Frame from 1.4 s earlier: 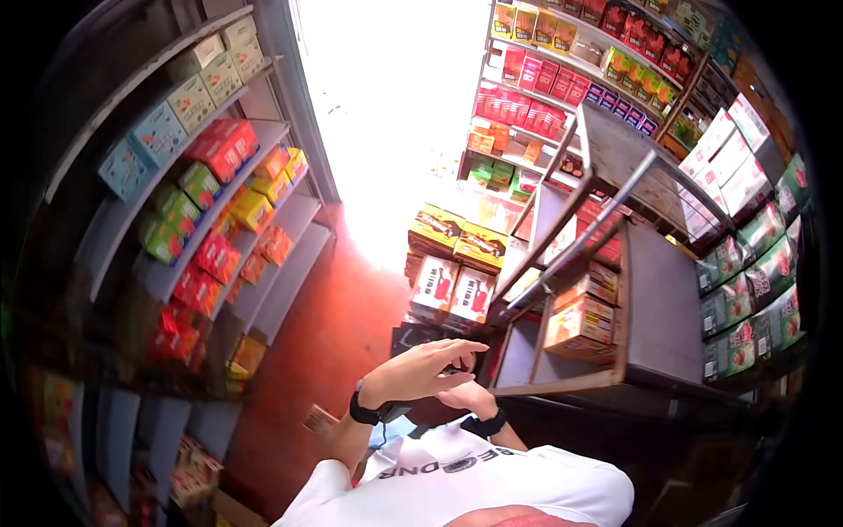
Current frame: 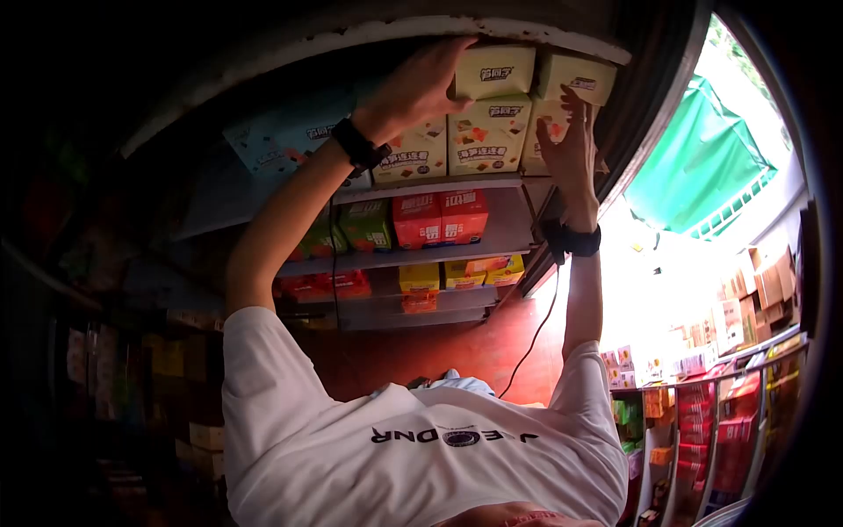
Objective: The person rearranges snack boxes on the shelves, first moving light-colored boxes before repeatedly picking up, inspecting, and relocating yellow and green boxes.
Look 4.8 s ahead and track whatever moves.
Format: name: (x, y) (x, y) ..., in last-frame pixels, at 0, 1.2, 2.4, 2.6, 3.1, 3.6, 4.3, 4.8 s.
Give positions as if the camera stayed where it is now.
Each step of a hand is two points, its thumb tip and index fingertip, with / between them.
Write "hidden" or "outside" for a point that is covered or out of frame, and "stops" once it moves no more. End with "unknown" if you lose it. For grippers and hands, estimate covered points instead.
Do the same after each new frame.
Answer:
cream snack box: (494, 72) (424, 104) (255, 157) (267, 165) (255, 168) stops
left hand: (471, 102)/(475, 41) (391, 127)/(413, 93) (268, 173)/(256, 160) (270, 176)/(264, 171) (526, 144)/(517, 110) (546, 120)/(562, 87) (306, 338)/(286, 311) (119, 441)/(115, 435)
right hand: (541, 120)/(562, 86) (484, 125)/(509, 62) (280, 197)/(272, 178) (386, 171)/(409, 141) (596, 127)/(622, 107) (567, 117)/(601, 87) (338, 335)/(323, 305) (226, 409)/(208, 397)

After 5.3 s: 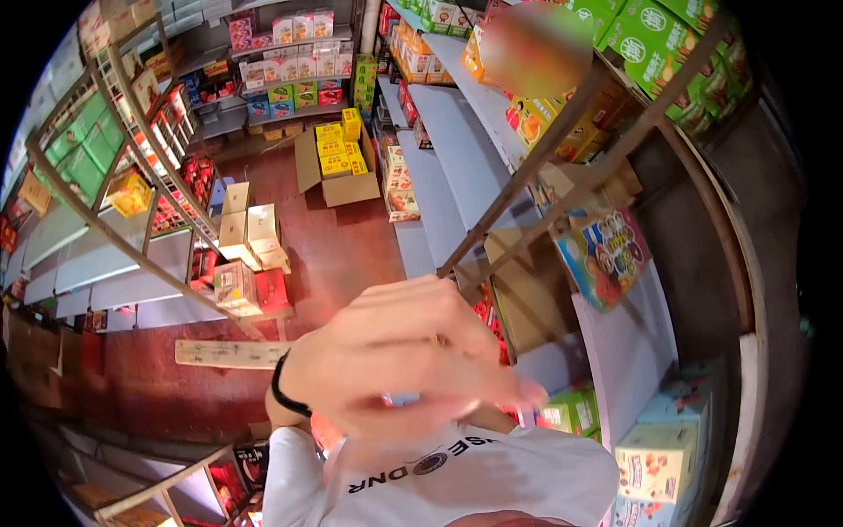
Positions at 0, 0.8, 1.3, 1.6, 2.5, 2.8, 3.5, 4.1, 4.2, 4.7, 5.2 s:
left hand: (478, 391)/(517, 383) (429, 172)/(439, 163) (391, 108)/(400, 104) (405, 79)/(414, 75) (361, 102)/(367, 112) (287, 127)/(277, 141) (265, 271)/(255, 293) (285, 376)/(274, 397) (285, 402)/(273, 421) outside unknown
right hand: (392, 329)/(396, 298) (415, 203)/(420, 185) (399, 133)/(401, 122) (436, 79)/(436, 70) (365, 109)/(374, 108) (279, 146)/(272, 151) (246, 278)/(234, 287) (279, 358)/(268, 375) (274, 385)/(264, 400) (235, 483)/(231, 486) outside

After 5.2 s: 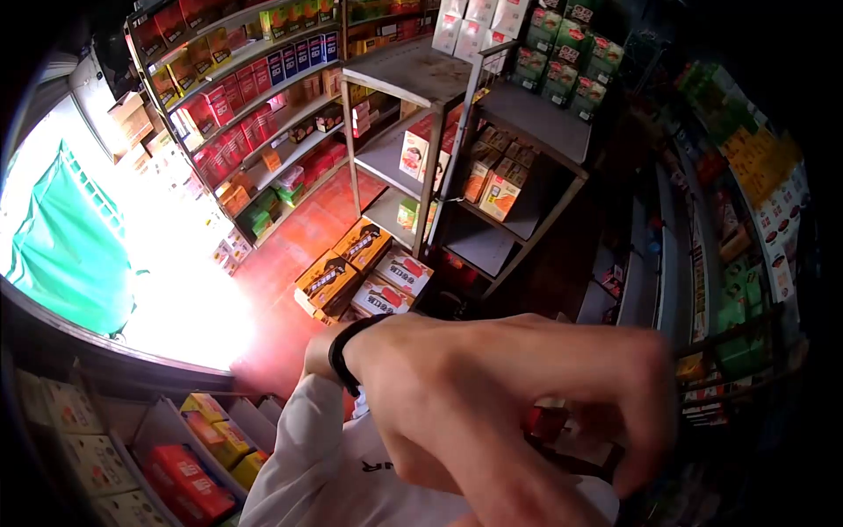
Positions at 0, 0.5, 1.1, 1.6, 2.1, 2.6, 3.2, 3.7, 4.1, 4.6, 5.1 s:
left hand: (538, 419)/(609, 377) (204, 255)/(162, 197) (256, 236)/(256, 211) (215, 241)/(216, 234) (211, 178)/(211, 174) (155, 170)/(153, 170) (132, 248)/(125, 253) (131, 221)/(126, 222) (131, 250)/(125, 253) (136, 278)/(129, 282) (174, 177)/(171, 171)
right hand: (481, 353)/(486, 330) (380, 309)/(378, 286) (356, 289)/(347, 271) (226, 226)/(220, 213) (213, 182)/(214, 172) (177, 183)/(175, 176) (160, 275)/(143, 275) (163, 261)/(148, 256) (173, 288)/(156, 295) (183, 311)/(164, 321) (180, 211)/(171, 201)

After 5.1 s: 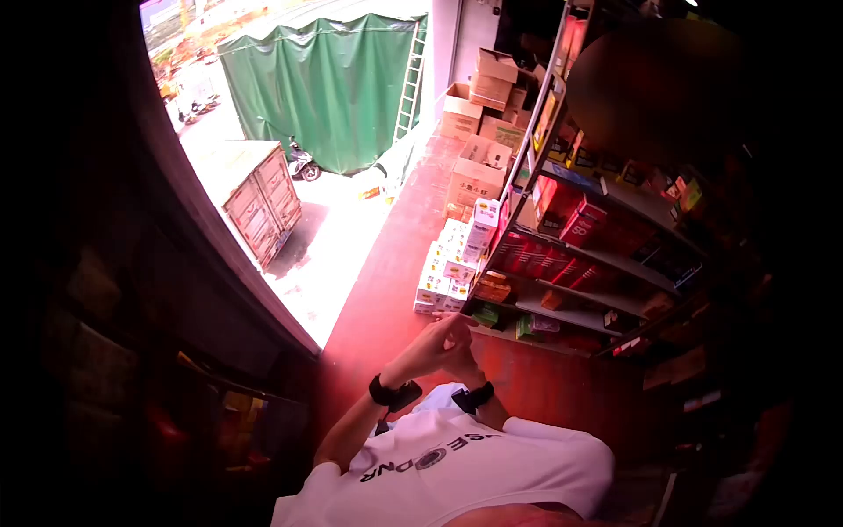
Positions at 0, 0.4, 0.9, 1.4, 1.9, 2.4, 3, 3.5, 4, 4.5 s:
yellow snack box with black label: (639, 167) (639, 167) (639, 167) (639, 167) (648, 172) (646, 172) (646, 209) (557, 253) (396, 360) (263, 491)
left hand: (467, 342)/(474, 326) (583, 295)/(586, 284) (622, 215)/(622, 199) (641, 182)/(630, 158) (649, 191)/(636, 170) (651, 191)/(634, 156) (651, 228)/(634, 189) (585, 288)/(547, 254) (451, 367)/(400, 381) (313, 485)/(302, 497)
right hand: (431, 344)/(437, 318) (564, 306)/(576, 289) (643, 251)/(652, 241) (645, 180)/(656, 173) (657, 190)/(657, 173) (651, 178)/(642, 175) (641, 235)/(636, 225) (567, 289)/(552, 276) (437, 348)/(384, 334) (308, 479)/(253, 475)

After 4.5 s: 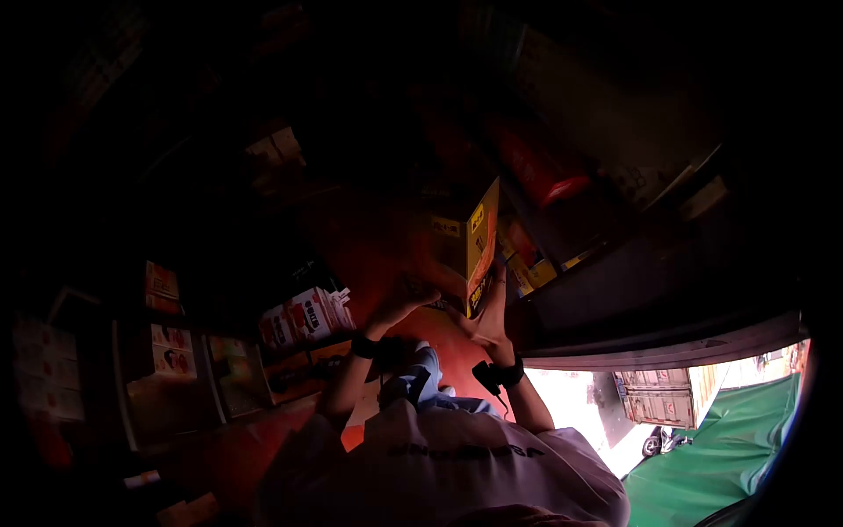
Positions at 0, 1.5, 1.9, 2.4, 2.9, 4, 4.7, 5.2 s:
yellow snack box with black label: (468, 250) outside outside (490, 5) hidden hidden hidden hidden
left hand: (439, 299)/(436, 274) outside (477, 6)/outside (494, 18)/(475, 1) (504, 17)/outside (396, 228)/(427, 227) unknown
right hand: (449, 302)/(488, 255) (398, 72)/(404, 51) (390, 67)/(398, 52) (367, 74)/(375, 61) (373, 100)/(380, 94) (323, 275)/(318, 283) (262, 478)/(246, 481) outside

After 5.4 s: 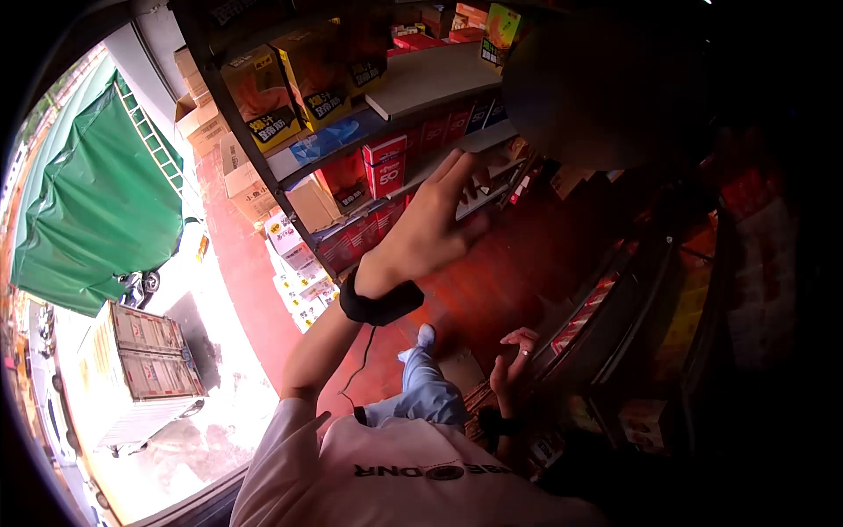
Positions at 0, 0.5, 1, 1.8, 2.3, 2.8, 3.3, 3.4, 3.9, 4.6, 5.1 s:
yellow snack box with black label: (365, 55) (365, 55) (364, 49) (386, 42) (436, 47) (350, 220) outside outside outside hidden hidden
left hand: (497, 210)/(502, 167) (383, 66)/(347, 53) (386, 61)/(345, 59) (398, 54)/(357, 59) (455, 78)/(412, 43) (427, 265)/(353, 276) (378, 523)/outside outside outside unknown
right hand: (501, 351)/(512, 336) (436, 67)/(433, 47) (376, 55)/(364, 50) (399, 47)/(383, 37) (442, 64)/(427, 60) (402, 235)/(398, 231) (372, 513)/outside outside outside unknown

